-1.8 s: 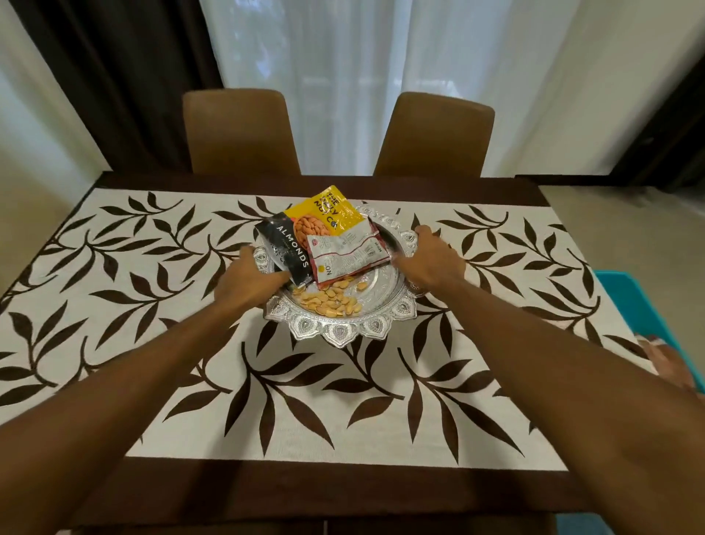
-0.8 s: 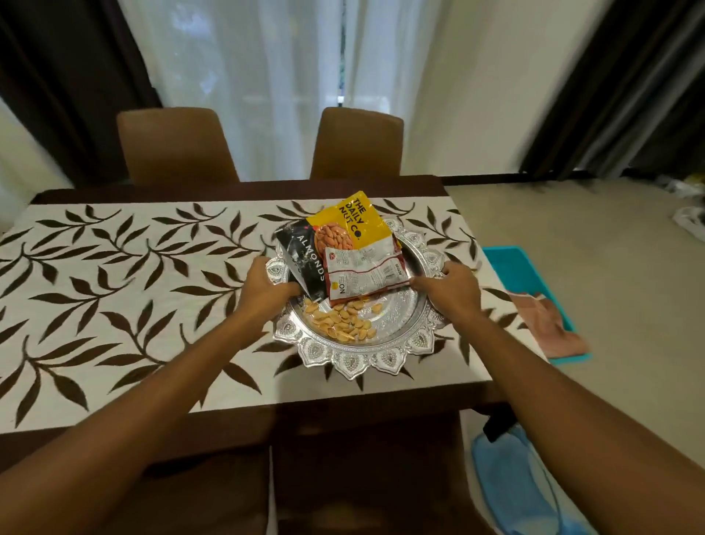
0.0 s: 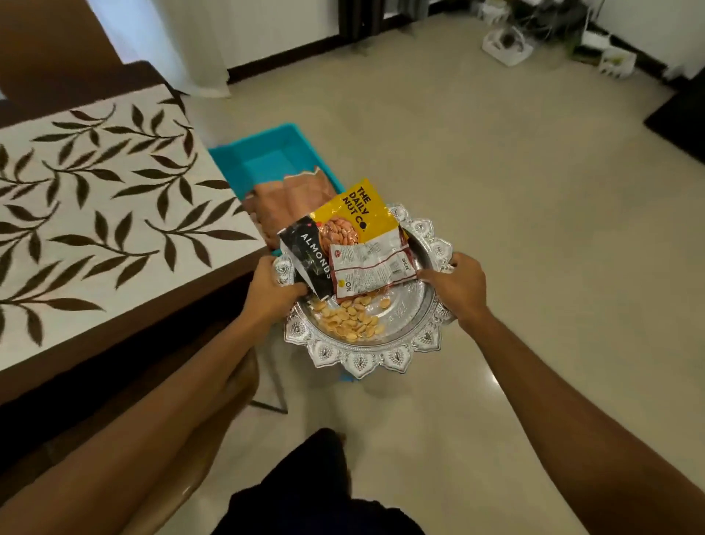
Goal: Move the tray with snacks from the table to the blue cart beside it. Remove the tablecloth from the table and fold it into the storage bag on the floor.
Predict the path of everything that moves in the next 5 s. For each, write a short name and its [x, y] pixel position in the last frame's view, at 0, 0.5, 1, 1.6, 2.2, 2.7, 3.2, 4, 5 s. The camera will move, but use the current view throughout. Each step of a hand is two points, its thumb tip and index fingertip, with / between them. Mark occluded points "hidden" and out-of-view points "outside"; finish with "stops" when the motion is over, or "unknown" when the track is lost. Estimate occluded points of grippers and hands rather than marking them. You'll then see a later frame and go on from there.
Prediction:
silver tray with snacks: [367, 291] [421, 237] [435, 177] [396, 128] [292, 96] [260, 132] [262, 149] stops
left hand: [309, 288]/[286, 264] [378, 248]/[353, 233] [409, 193]/[386, 185] [376, 148]/[352, 149] [282, 124]/[261, 129] [265, 156]/[250, 168] [275, 176]/[264, 194] [326, 203]/[325, 214] [289, 203]/[281, 207]
right hand: [416, 272]/[436, 271] [456, 215]/[473, 214] [453, 155]/[460, 153] [405, 104]/[409, 101] [297, 73]/[298, 68] [257, 109]/[254, 110] [254, 128]/[247, 129] [294, 144]/[287, 154] [252, 206]/[221, 208]

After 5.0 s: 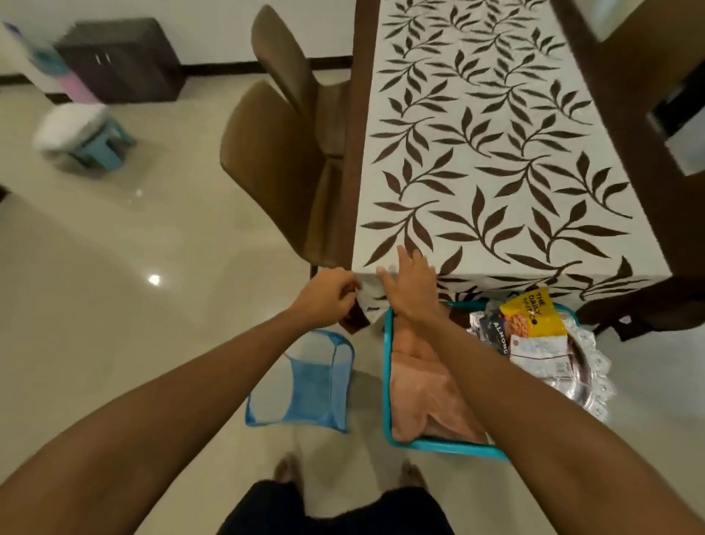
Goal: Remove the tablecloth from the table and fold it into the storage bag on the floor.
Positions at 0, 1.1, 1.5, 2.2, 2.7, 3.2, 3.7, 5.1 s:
brown and white leaf-patterned tablecloth: [490, 138] [411, 86] [445, 79] [435, 55] [440, 85] [419, 71] [429, 81] [425, 35]
left hand: [354, 292]/[358, 287] [327, 188]/[343, 175] [365, 154]/[382, 137] [359, 127]/[371, 130] [355, 147]/[382, 138] [355, 141]/[378, 137] [373, 138]/[382, 138] [383, 36]/[383, 40]
right hand: [381, 268]/[401, 248] [353, 188]/[394, 190] [394, 148]/[424, 151] [386, 141]/[402, 139] [359, 205]/[378, 226] [341, 131]/[346, 144] [383, 110]/[403, 152] [391, 91]/[404, 90]

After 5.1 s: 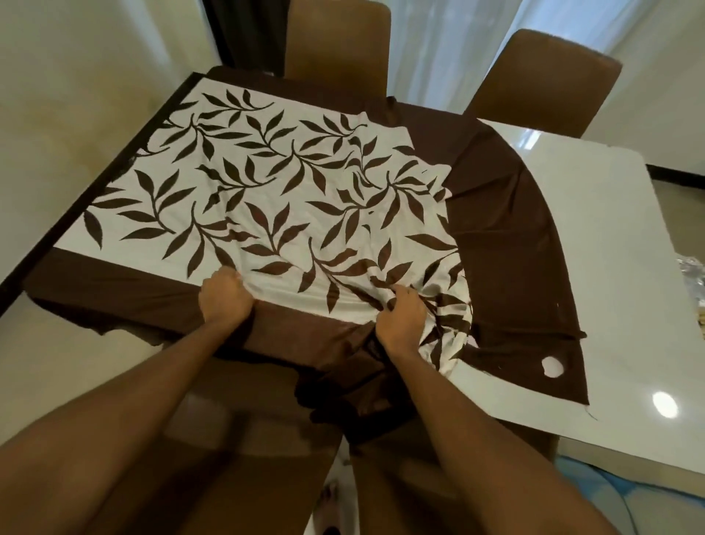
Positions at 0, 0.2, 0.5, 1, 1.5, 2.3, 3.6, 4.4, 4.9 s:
brown and white leaf-patterned tablecloth: [314, 226] [320, 216] [314, 234] [341, 236] [341, 232] [371, 240] [394, 232] [377, 287] [434, 251]
left hand: [237, 280]/[236, 283] [318, 238]/[331, 238] [516, 254]/[520, 264] [368, 290]/[345, 266] [352, 265]/[352, 268] [384, 303]/[388, 303] [390, 222]/[406, 212] [361, 260]/[335, 274] [401, 268]/[402, 256]
right hand: [390, 311]/[392, 293] [388, 263]/[387, 251] [489, 263]/[482, 254] [421, 290]/[472, 265] [406, 286]/[405, 265] [374, 294]/[411, 252] [447, 234]/[451, 219] [390, 280]/[388, 254] [487, 173]/[494, 175]

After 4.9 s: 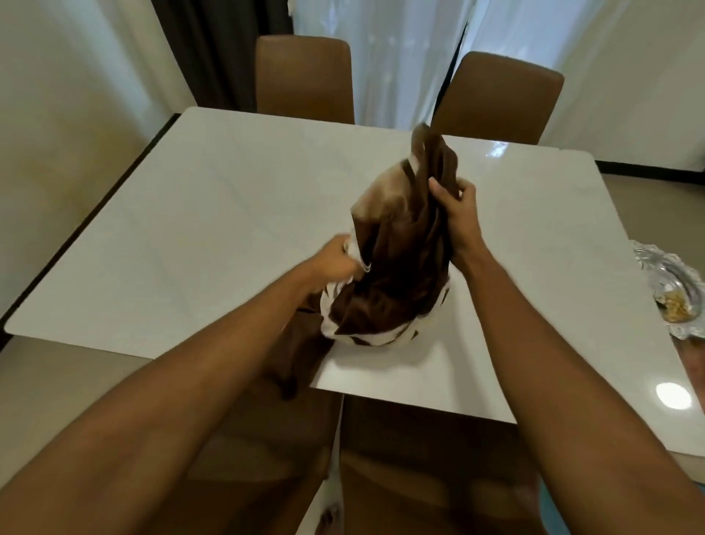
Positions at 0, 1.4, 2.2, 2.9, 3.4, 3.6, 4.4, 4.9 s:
brown and white leaf-patterned tablecloth: [391, 259] [381, 329] [395, 345] [548, 479] outside outside [615, 520] [615, 520]
blue mesh storage bag: [674, 514] [674, 514] [674, 514] [674, 514] [674, 514] [674, 514] [674, 514] outside
left hand: [361, 277]/[363, 267] [354, 329]/[339, 275] [348, 338]/[357, 326] [531, 490]/[551, 450] outside outside [626, 521]/[596, 477] [634, 520]/[619, 490]
right hand: [426, 184]/[439, 185] [358, 342]/[373, 293] [372, 349]/[384, 306] [606, 527]/[606, 449] outside outside outside outside

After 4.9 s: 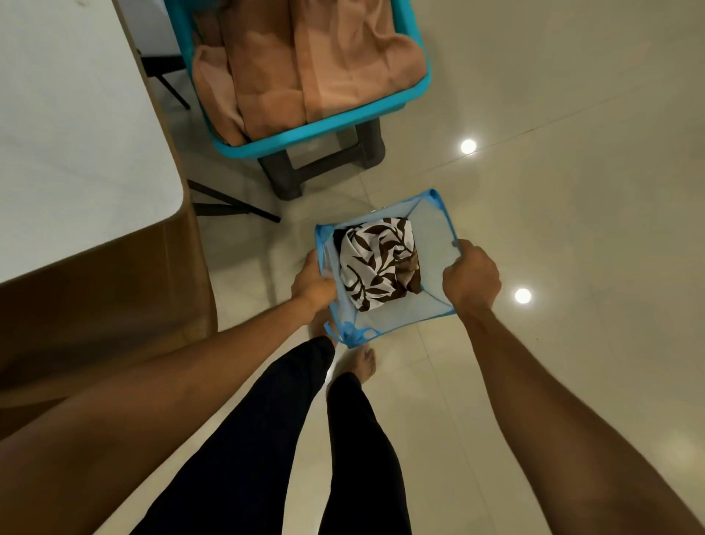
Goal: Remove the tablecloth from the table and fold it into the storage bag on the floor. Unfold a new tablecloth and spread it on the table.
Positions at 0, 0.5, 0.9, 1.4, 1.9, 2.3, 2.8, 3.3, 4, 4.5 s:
peach tablecloth with white stripe: [303, 66] [303, 66] [303, 66] [303, 66] [296, 28] [296, 17] outside outside outside outside
left hand: [330, 279]/[323, 252] [343, 274]/[336, 263] [315, 216]/[318, 197] [306, 123]/[303, 89] [295, 117]/[310, 75] [312, 61]/[315, 68] outside outside outside outside
right hand: [461, 270]/[458, 243] [457, 269]/[468, 253] [435, 228]/[436, 209] [366, 113]/[355, 83] [342, 100]/[331, 73] [342, 104]/[328, 61] [345, 18]/[335, 12] outside outside outside

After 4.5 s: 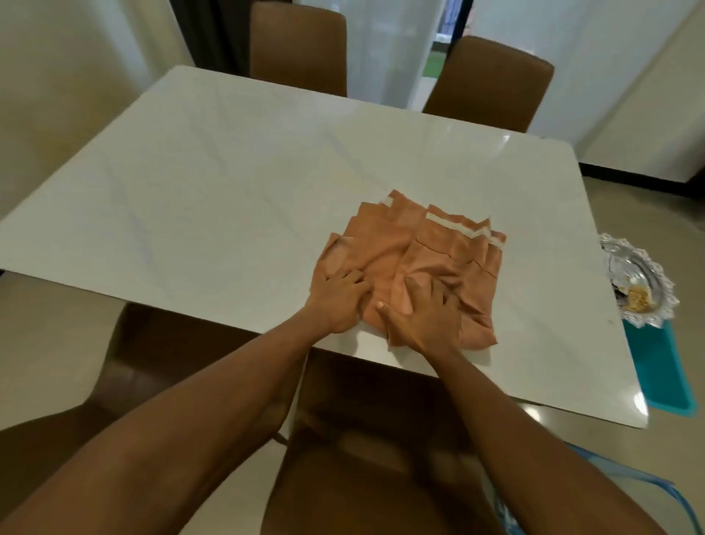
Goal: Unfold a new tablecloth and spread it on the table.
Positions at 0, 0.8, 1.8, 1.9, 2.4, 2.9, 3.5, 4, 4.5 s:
peach tablecloth with white stripe: [410, 270] [360, 255] [348, 242] [327, 231] [276, 238] [317, 248] [373, 220] [381, 210] [366, 218]
left hand: [363, 306]/[372, 285] [345, 285]/[335, 251] [279, 174]/[280, 171] [218, 173]/[214, 171] [244, 261]/[239, 233] [261, 252]/[297, 224] [377, 229]/[377, 214] [405, 267]/[403, 253] [336, 206]/[328, 202]
right hand: [379, 299]/[411, 273] [360, 288]/[376, 274] [379, 251]/[382, 244] [348, 254]/[358, 245] [282, 272]/[311, 263] [269, 288]/[294, 275] [378, 236]/[389, 222] [430, 261]/[444, 253] [300, 252]/[292, 248]

